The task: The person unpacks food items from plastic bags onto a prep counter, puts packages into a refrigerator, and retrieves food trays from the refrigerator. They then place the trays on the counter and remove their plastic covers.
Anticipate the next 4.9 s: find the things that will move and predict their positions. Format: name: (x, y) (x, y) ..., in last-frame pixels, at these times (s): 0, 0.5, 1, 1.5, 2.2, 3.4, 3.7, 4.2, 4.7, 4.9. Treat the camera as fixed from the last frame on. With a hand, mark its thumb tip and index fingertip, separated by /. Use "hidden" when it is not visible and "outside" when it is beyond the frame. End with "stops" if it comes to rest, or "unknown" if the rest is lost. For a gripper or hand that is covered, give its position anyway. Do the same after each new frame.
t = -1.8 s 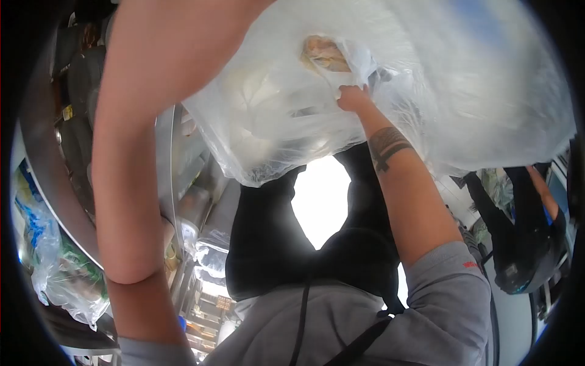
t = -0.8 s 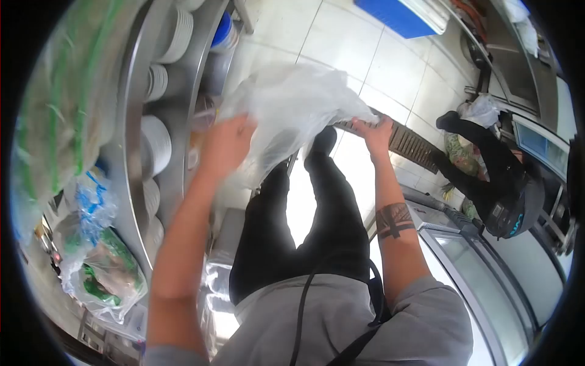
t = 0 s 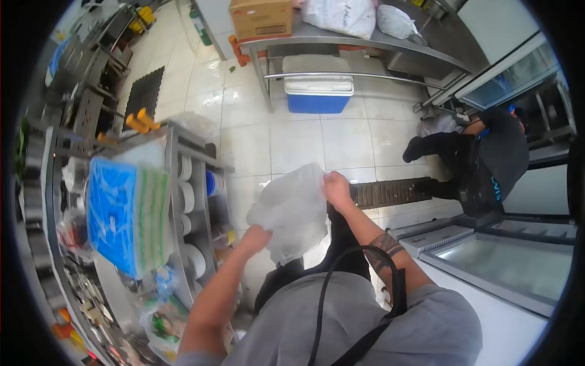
large translucent plastic bag: (291, 212) (349, 157) (365, 97) (377, 105) stops
left hand: (272, 232)/(264, 236) (395, 92)/(384, 97) (374, 69)/(371, 74) (345, 86)/(341, 89) (330, 87)/(329, 91) (248, 276)/(250, 277) (241, 297)/(243, 297) (221, 278)/(222, 274) (154, 268)/(149, 272) (166, 261)/(155, 265)
right hand: (329, 179)/(328, 182) (407, 83)/(406, 87) (412, 78)/(412, 82) (380, 156)/(379, 159) (408, 141)/(407, 144) (304, 190)/(308, 191) (281, 216)/(286, 213) (291, 199)/(297, 197) (295, 178)/(300, 177) (256, 184)/(262, 184)

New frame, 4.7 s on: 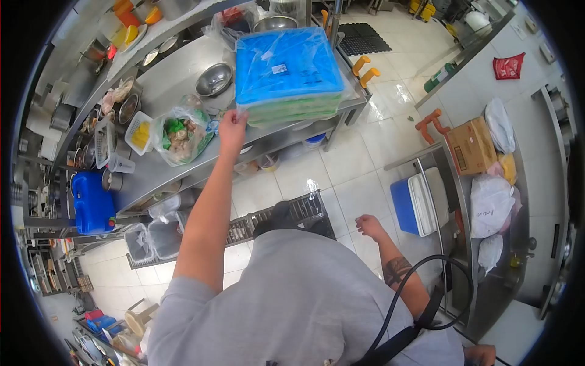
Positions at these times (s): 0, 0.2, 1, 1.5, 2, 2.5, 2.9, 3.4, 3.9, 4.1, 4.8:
clear plastic tray wrapping: (286, 81) (284, 86) (294, 86) (285, 92) (284, 85) (288, 84) (293, 82) (291, 81) (294, 81) (293, 79) (300, 79)
left hand: (249, 119)/(240, 113) (261, 131)/(253, 121) (240, 58)/(235, 56) (253, 35)/(246, 34) (256, 98)/(234, 112) (275, 100)/(259, 115) (303, 110)/(264, 112) (298, 112)/(262, 113) (275, 122)/(254, 122) (276, 121)/(257, 123) (351, 96)/(346, 96)
right hand: (356, 220)/(357, 224) (347, 193)/(347, 197) (251, 38)/(249, 28) (260, 35)/(255, 34) (283, 32)/(284, 32) (298, 29)/(294, 33) (307, 32)/(299, 40) (308, 26)/(298, 36) (327, 67)/(321, 83) (329, 64)/(318, 78) (329, 57)/(321, 77)

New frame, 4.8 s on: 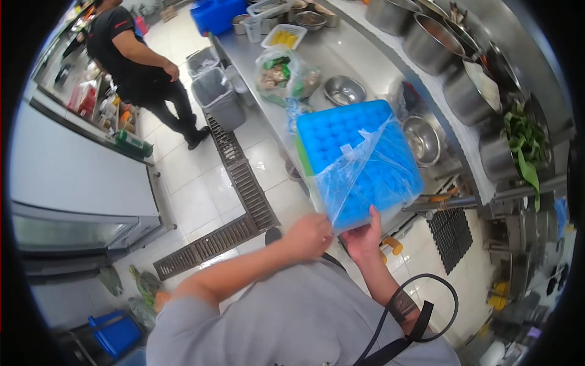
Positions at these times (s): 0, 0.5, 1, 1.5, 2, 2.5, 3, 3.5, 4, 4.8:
clear plastic tray wrapping: (361, 181) (359, 188) (368, 182) (367, 195) (364, 202) (354, 192) (358, 207) (323, 211) (331, 217) (340, 229)
left hand: (330, 238)/(327, 233) (352, 261)/(349, 257) (338, 223)/(350, 209) (339, 223)/(343, 211) (329, 213)/(332, 204) (314, 193)/(316, 187) (339, 199)/(358, 179) (286, 212)/(293, 212) (291, 211)/(291, 193) (318, 246)/(317, 245)
right hand: (378, 207)/(359, 203) (397, 131)/(393, 116) (405, 134)/(404, 133) (421, 184)/(421, 190) (393, 232)/(390, 241) (384, 229)/(383, 242) (339, 249)/(342, 259) (327, 246)/(333, 240) (360, 224)/(369, 229) (325, 234)/(323, 238)

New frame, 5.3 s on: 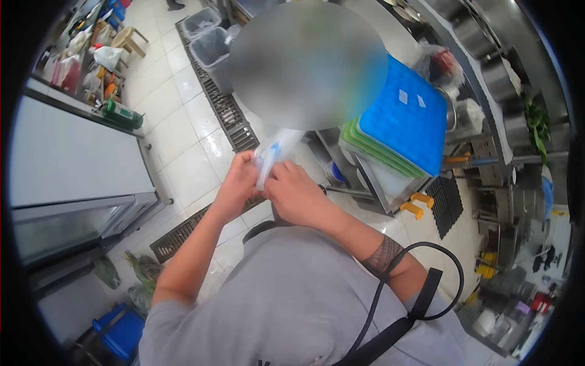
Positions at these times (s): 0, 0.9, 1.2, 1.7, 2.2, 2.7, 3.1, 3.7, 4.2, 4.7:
clear plastic tray wrapping: (276, 154) (186, 39) (198, 22) (219, 52) (219, 52) (219, 52) hidden hidden hidden hidden
small blue-printed food packet: (335, 74) (335, 74) (335, 74) (335, 74) (329, 67) (252, 78) (111, 261) (104, 301) (80, 305) (70, 294)
left hand: (261, 172)/(264, 157) (187, 28)/(182, 28) (200, 20)/(193, 22) (205, 71)/(203, 74) (206, 86)/(206, 89) (201, 149)/(203, 147) (108, 270)/(113, 258) (97, 312)/(101, 304) (78, 308)/(84, 308) (66, 310)/(67, 309)
right hand: (270, 197)/(270, 192) (267, 49)/(267, 44) (252, 25)/(256, 23) (246, 39)/(250, 41) (317, 67)/(342, 59) (244, 89)/(251, 80) (110, 261)/(101, 243) (104, 297)/(101, 293) (76, 299)/(80, 300) (68, 293)/(69, 292)

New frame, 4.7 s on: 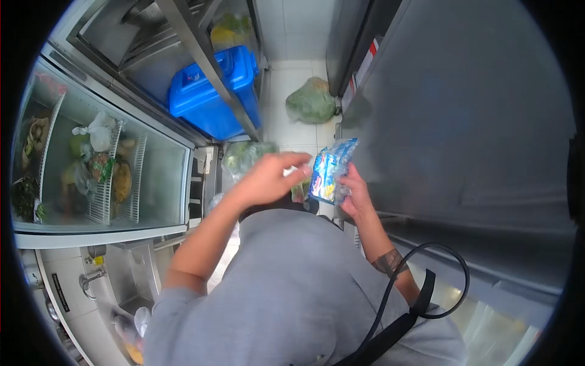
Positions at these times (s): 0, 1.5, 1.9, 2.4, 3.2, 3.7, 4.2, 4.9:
small blue-printed food packet: (332, 172) (363, 8) (364, 5) (367, 16) (339, 12) (357, 24) (371, 33) (388, 45)
steel refrigerator door: (349, 41) (352, 18) (360, 12) outside outside stops
left hand: (309, 172)/(309, 160) outside outside outside (333, 0)/(340, 9) (354, 16)/(354, 19) (384, 39)/(385, 38) (361, 0)/outside
right hand: (339, 179)/(338, 157) (361, 4)/(363, 4) (364, 0)/(364, 0) (364, 9)/(367, 10) (335, 8)/(346, 5) (332, 11)/(339, 11) (350, 36)/(358, 46) (345, 19)/(351, 23)

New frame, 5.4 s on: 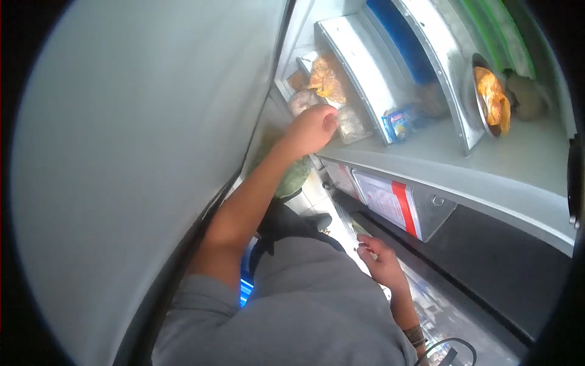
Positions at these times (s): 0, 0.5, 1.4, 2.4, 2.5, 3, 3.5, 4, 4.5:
left hand: (335, 122)/(333, 114) (396, 80)/(387, 72) (411, 64)/(394, 58) (437, 67)/(421, 48) (430, 69)/(417, 51) (408, 64)/(395, 52) (401, 60)/(401, 63) (410, 53)/(409, 56) (418, 60)/(417, 63)
right hand: (359, 252)/(360, 238) (359, 241)/(358, 229) (371, 245)/(370, 237) (353, 236)/(352, 231) (354, 233)/(352, 228) (360, 234)/(357, 229) (389, 248)/(386, 243) (363, 273)/(357, 272) (349, 283)/(344, 280)

